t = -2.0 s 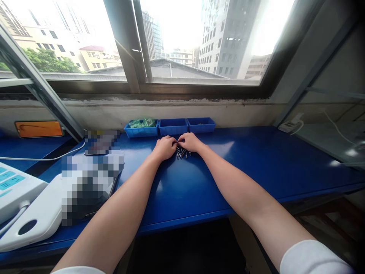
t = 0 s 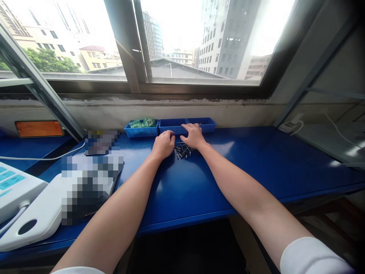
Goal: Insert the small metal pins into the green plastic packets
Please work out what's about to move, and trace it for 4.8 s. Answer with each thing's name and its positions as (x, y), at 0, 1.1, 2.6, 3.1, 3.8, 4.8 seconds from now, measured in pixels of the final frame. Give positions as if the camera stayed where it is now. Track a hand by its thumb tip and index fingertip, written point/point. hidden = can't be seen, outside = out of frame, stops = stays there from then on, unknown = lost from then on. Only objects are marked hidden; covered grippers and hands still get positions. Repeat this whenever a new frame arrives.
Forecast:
right hand: (182, 136)/(181, 125) (180, 138)/(179, 136) (178, 145)/(180, 147) (176, 134)/(179, 136) (176, 133)/(178, 136) (180, 139)/(182, 124)

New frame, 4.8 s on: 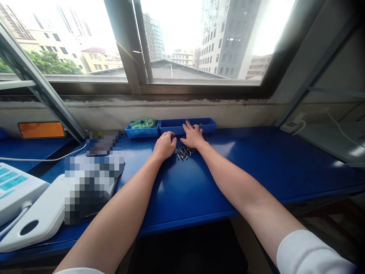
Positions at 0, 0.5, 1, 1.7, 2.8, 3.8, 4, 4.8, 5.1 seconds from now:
left hand: (175, 138)/(175, 135) (177, 141)/(176, 138) (177, 144)/(177, 141) (178, 144)/(176, 140) (178, 137)/(178, 138) (177, 140)/(174, 136) (179, 142)/(175, 140) stops
right hand: (181, 139)/(183, 125) (181, 138)/(179, 135) (178, 141)/(179, 139) (182, 141)/(179, 142) (177, 136)/(178, 134) (183, 134)/(182, 127) (182, 136)/(183, 124) (181, 142)/(179, 140) (179, 140)/(179, 137)

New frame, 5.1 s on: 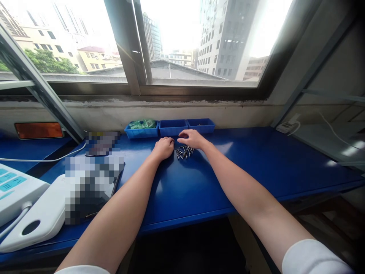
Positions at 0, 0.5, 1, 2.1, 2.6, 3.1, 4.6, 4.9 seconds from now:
pile of small metal pins: (184, 152) (182, 152) (174, 152) hidden hidden (174, 152) (182, 148) (182, 148)
left hand: (173, 142)/(175, 142) (173, 138)/(176, 142) (171, 135)/(173, 140) (172, 132)/(172, 135) (172, 133)/(171, 135) (177, 137)/(178, 139) (176, 135)/(176, 138) (175, 134)/(175, 136)
right hand: (178, 141)/(178, 138) (180, 161)/(178, 140) (167, 166)/(170, 140) (161, 154)/(161, 139) (167, 144)/(165, 140) (173, 146)/(171, 144) (178, 133)/(178, 134) (178, 131)/(179, 135)

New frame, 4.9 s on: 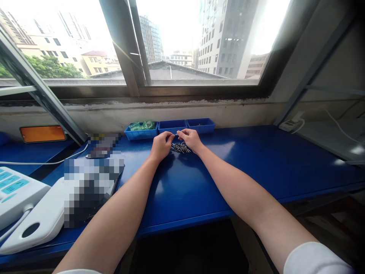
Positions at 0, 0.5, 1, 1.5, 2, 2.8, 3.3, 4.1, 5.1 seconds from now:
left hand: (174, 135)/(174, 137) (172, 134)/(169, 131) (174, 142)/(171, 139) (175, 143)/(174, 144) (177, 145)/(175, 145) (177, 145)/(176, 145) (177, 146)/(175, 145) (176, 139)/(178, 140) (172, 139)/(175, 139)
right hand: (177, 131)/(178, 135) (183, 130)/(182, 126) (198, 133)/(200, 124) (183, 138)/(182, 137) (178, 144)/(179, 145) (180, 143)/(180, 144) (178, 138)/(181, 137) stops

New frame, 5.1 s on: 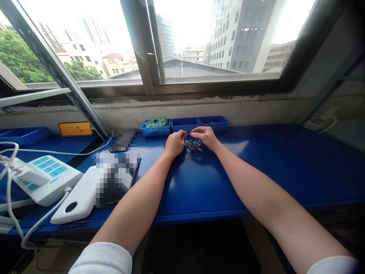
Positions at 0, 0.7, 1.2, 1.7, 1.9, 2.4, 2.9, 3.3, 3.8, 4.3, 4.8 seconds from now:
left hand: (185, 136)/(188, 136) (191, 141)/(187, 137) (187, 140)/(189, 139) (188, 142)/(189, 140) (188, 142)/(189, 140) (188, 141)/(188, 140) (187, 142)/(187, 143) (186, 141)/(187, 142) (189, 136)/(189, 135) (187, 134)/(188, 135) (187, 139)/(184, 136)
right hand: (191, 135)/(191, 133) (208, 131)/(210, 120) (199, 133)/(197, 131) (191, 143)/(190, 143) (191, 143)/(190, 143) (190, 142)/(191, 143) (190, 141)/(190, 143) (189, 143)/(189, 143) (191, 131)/(193, 141) (189, 133)/(188, 132) (193, 128)/(193, 120)

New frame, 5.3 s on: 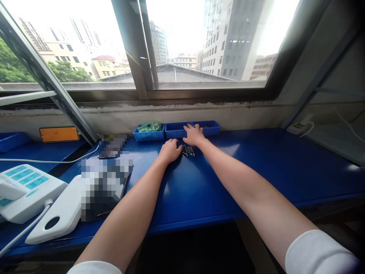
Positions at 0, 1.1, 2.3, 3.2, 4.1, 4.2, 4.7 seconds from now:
left hand: (182, 145)/(179, 143) (182, 147)/(184, 146) (180, 144)/(183, 144) (180, 141)/(183, 143) (182, 144)/(180, 142) (182, 144)/(180, 142) (188, 150)/(183, 144)
right hand: (184, 138)/(183, 128) (185, 146)/(183, 142) (185, 146)/(185, 147) (184, 139)/(185, 139) (200, 136)/(202, 125) (200, 138)/(203, 126) (190, 143)/(188, 141)

